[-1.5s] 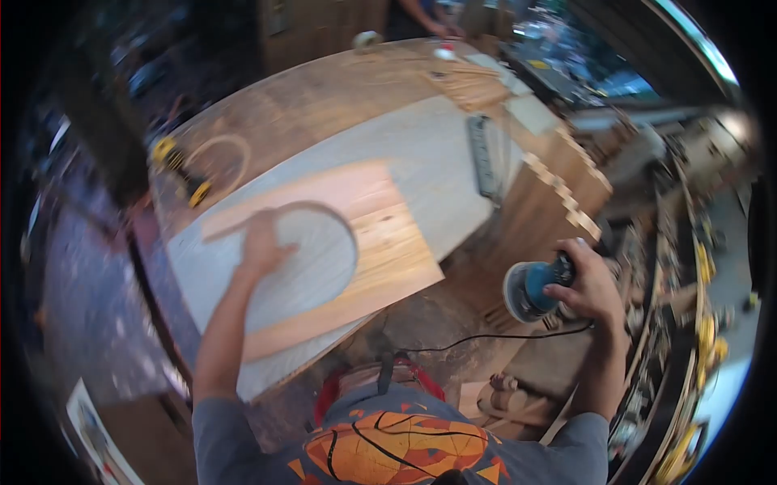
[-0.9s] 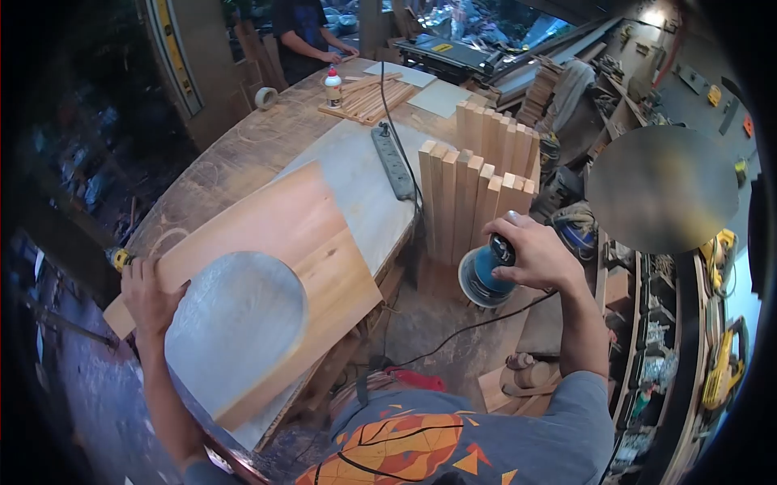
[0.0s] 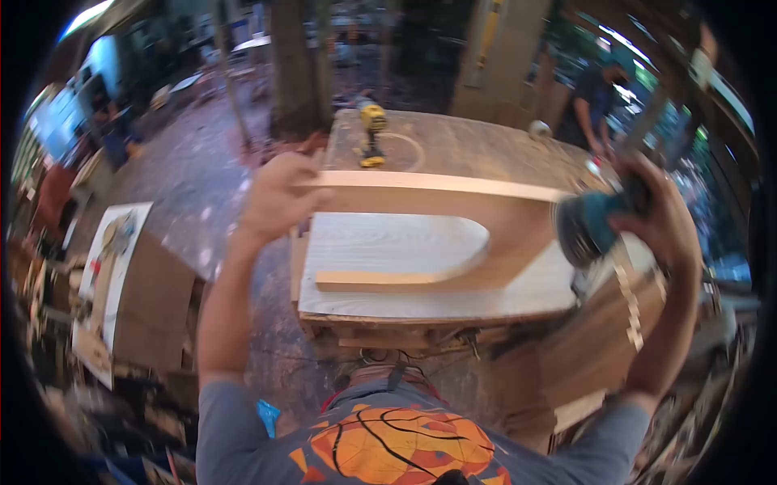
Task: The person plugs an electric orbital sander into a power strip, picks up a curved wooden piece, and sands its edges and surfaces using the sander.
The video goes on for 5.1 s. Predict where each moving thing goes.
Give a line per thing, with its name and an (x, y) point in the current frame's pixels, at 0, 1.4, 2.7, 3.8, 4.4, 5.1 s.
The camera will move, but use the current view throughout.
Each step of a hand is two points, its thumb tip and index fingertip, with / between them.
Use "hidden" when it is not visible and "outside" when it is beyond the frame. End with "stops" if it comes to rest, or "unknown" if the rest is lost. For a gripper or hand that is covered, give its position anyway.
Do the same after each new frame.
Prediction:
U-shaped wooden panel with knots: (504, 224) (530, 232) (515, 249) (530, 233) (509, 238) (416, 215)
teal electric orbital sander: (592, 224) (350, 165) (569, 187) (304, 185) (575, 189) (477, 185)
left hand: (334, 198)/(321, 171) (316, 211)/(312, 184) (315, 217)/(315, 196) (323, 224)/(319, 203) (321, 228)/(317, 204) (323, 232)/(322, 203)
right hand: (619, 228)/(619, 167) (327, 145)/(330, 114) (571, 164)/(572, 135) (283, 157)/(287, 122) (573, 169)/(582, 130) (480, 158)/(484, 112)

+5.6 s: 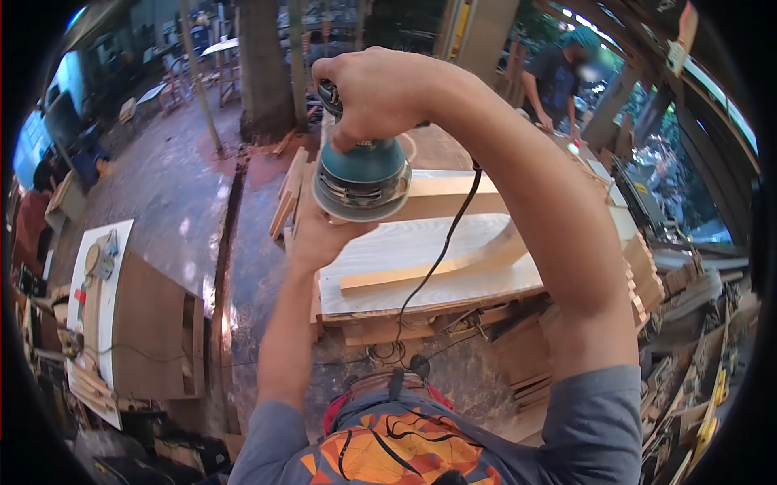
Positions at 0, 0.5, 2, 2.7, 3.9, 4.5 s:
U-shaped wooden panel with knots: (443, 200) (428, 204) (550, 224) (528, 129) (533, 137) (543, 133)
teal electric orbital sander: (362, 170) (482, 166) (646, 215) (674, 147) (497, 47) (601, 89)
left hand: (375, 224)/(358, 184) (377, 223)/(369, 199) (550, 208)/(534, 176) (486, 140)/(451, 124) (516, 113)/(480, 91) (505, 115)/(472, 91)
right hand: (348, 143)/(332, 81) (477, 139)/(470, 93) (653, 205)/(653, 176) (687, 139)/(683, 100) (494, 16)/outside (604, 73)/(594, 41)

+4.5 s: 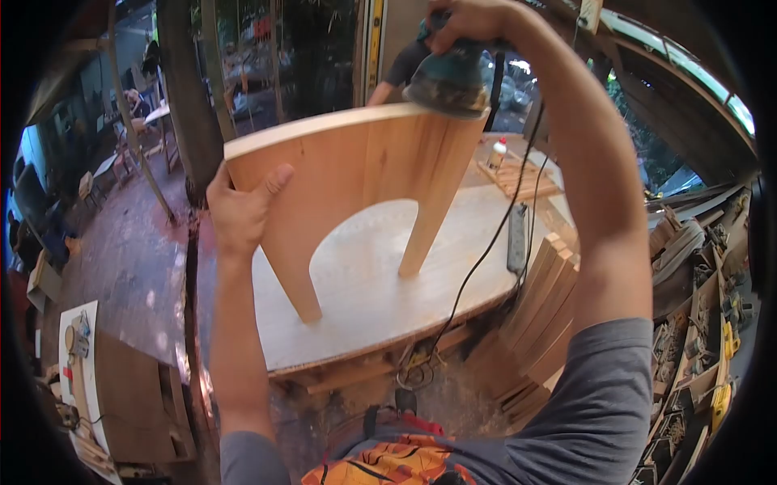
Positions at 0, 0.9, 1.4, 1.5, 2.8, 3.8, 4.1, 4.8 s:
U-shaped wooden panel with knots: (358, 164) (320, 179) (329, 172) (345, 165) (319, 174) (337, 154) (310, 173) (328, 163)
teal electric orbital sander: (449, 75) (417, 85) (263, 103) (271, 94) (324, 86) (453, 77) (362, 78) (358, 74)
left hand: (289, 167)/(266, 150) (286, 160)/(268, 148) (284, 156)/(262, 144) (286, 157)/(264, 143) (279, 150)/(263, 137) stops
right hand: (440, 54)/(430, 21) (410, 56)/(403, 21) (232, 70)/(231, 31) (251, 69)/(246, 31) (305, 56)/(292, 22) (449, 53)/(437, 27) (360, 48)/(343, 18) (348, 47)/(337, 18)

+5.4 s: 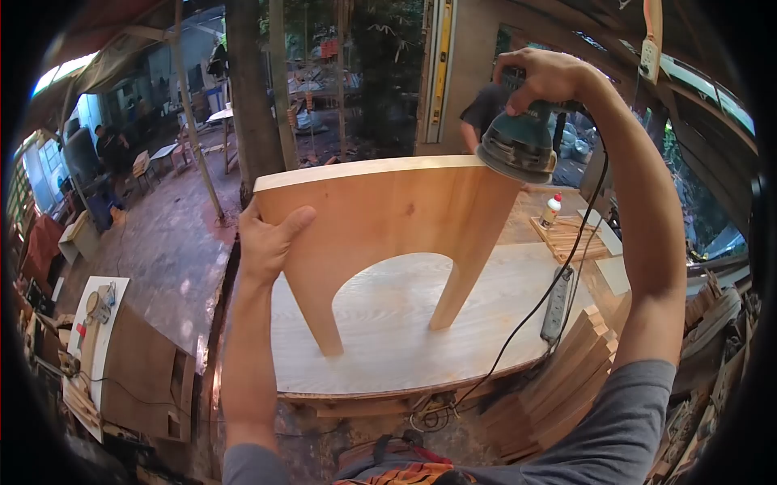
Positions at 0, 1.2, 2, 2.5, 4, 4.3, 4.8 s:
U-shaped wooden panel with knots: (388, 212) (359, 231) (379, 217) (375, 224) (387, 219) (387, 235) (388, 220)
teal electric orbital sander: (520, 139) (289, 154) (504, 134) (332, 144) (528, 278) (511, 295) (517, 314)
left hand: (313, 210)/(300, 187) (307, 207)/(297, 182) (314, 211)/(300, 187) (310, 209)/(300, 184) (301, 278)/(280, 254) (297, 303)/(278, 277) (301, 311)/(287, 285)
right hand: (516, 116)/(507, 84) (305, 107)/(295, 67) (506, 107)/(495, 79) (337, 110)/(324, 68) (529, 263)/(530, 242) (513, 283)/(517, 263) (515, 279)/(533, 255)

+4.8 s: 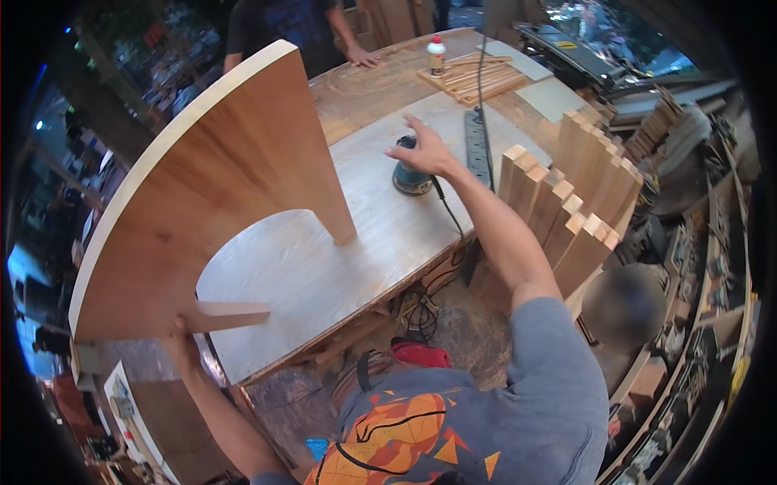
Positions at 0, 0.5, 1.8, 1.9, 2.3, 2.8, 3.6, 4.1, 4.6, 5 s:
U-shaped wooden panel with knots: (212, 176) (279, 164) (588, 284) (576, 272) stops
U-shaped striped wooden panel: hidden hidden hidden hidden hidden (262, 332) (262, 332) (260, 324) (240, 358) (206, 388)
left hand: (175, 321)/(166, 299) (123, 306)/(111, 271) (612, 321)/(628, 296) (576, 335)/(588, 309) (373, 428)/(357, 426) (307, 443)/(307, 443) (219, 361)/(230, 358) (234, 326)/(248, 326) (226, 341)/(240, 346) (210, 373)/(218, 381)
right hand: (387, 155)/(406, 115) (365, 289)/(394, 233) (569, 303)/(552, 309) (558, 306)/(543, 312) (519, 373)/(516, 370) (384, 360)/(389, 353) (219, 362)/(214, 353) (223, 361)/(224, 348) (221, 357)/(221, 346) (237, 371)/(240, 364)

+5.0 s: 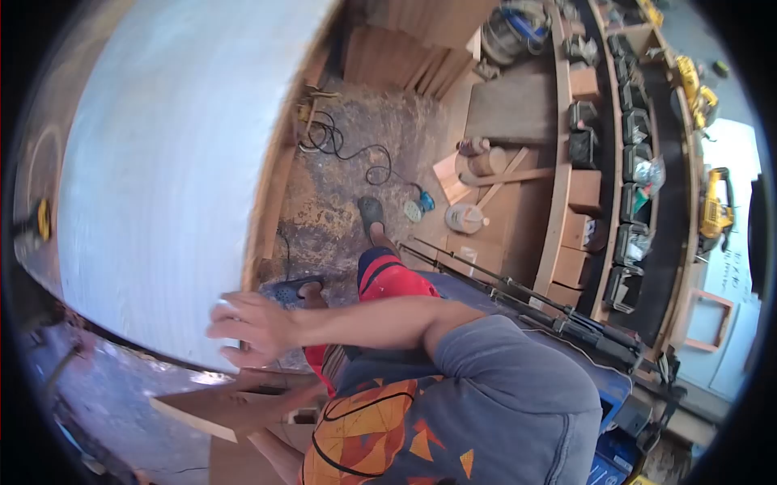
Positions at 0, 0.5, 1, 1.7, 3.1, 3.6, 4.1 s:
teal electric orbital sander: (420, 205) (426, 196) (434, 178) (569, 26) outside outside (239, 5)
U-shaped striped wooden panel: (231, 409) (420, 282) (385, 250) (234, 102) (181, 41) stops
left hand: (214, 392)/(227, 387) (266, 307)/(267, 331) (216, 396)/(217, 417) (225, 91)/(159, 127) (303, 16)/(228, 30) (267, 236)/(204, 252) (247, 227)/(189, 236)
right hand: (228, 350)/(220, 334) (420, 204)/(436, 212) (420, 191)/(432, 182) (532, 45)/(552, 11) outside outside outside

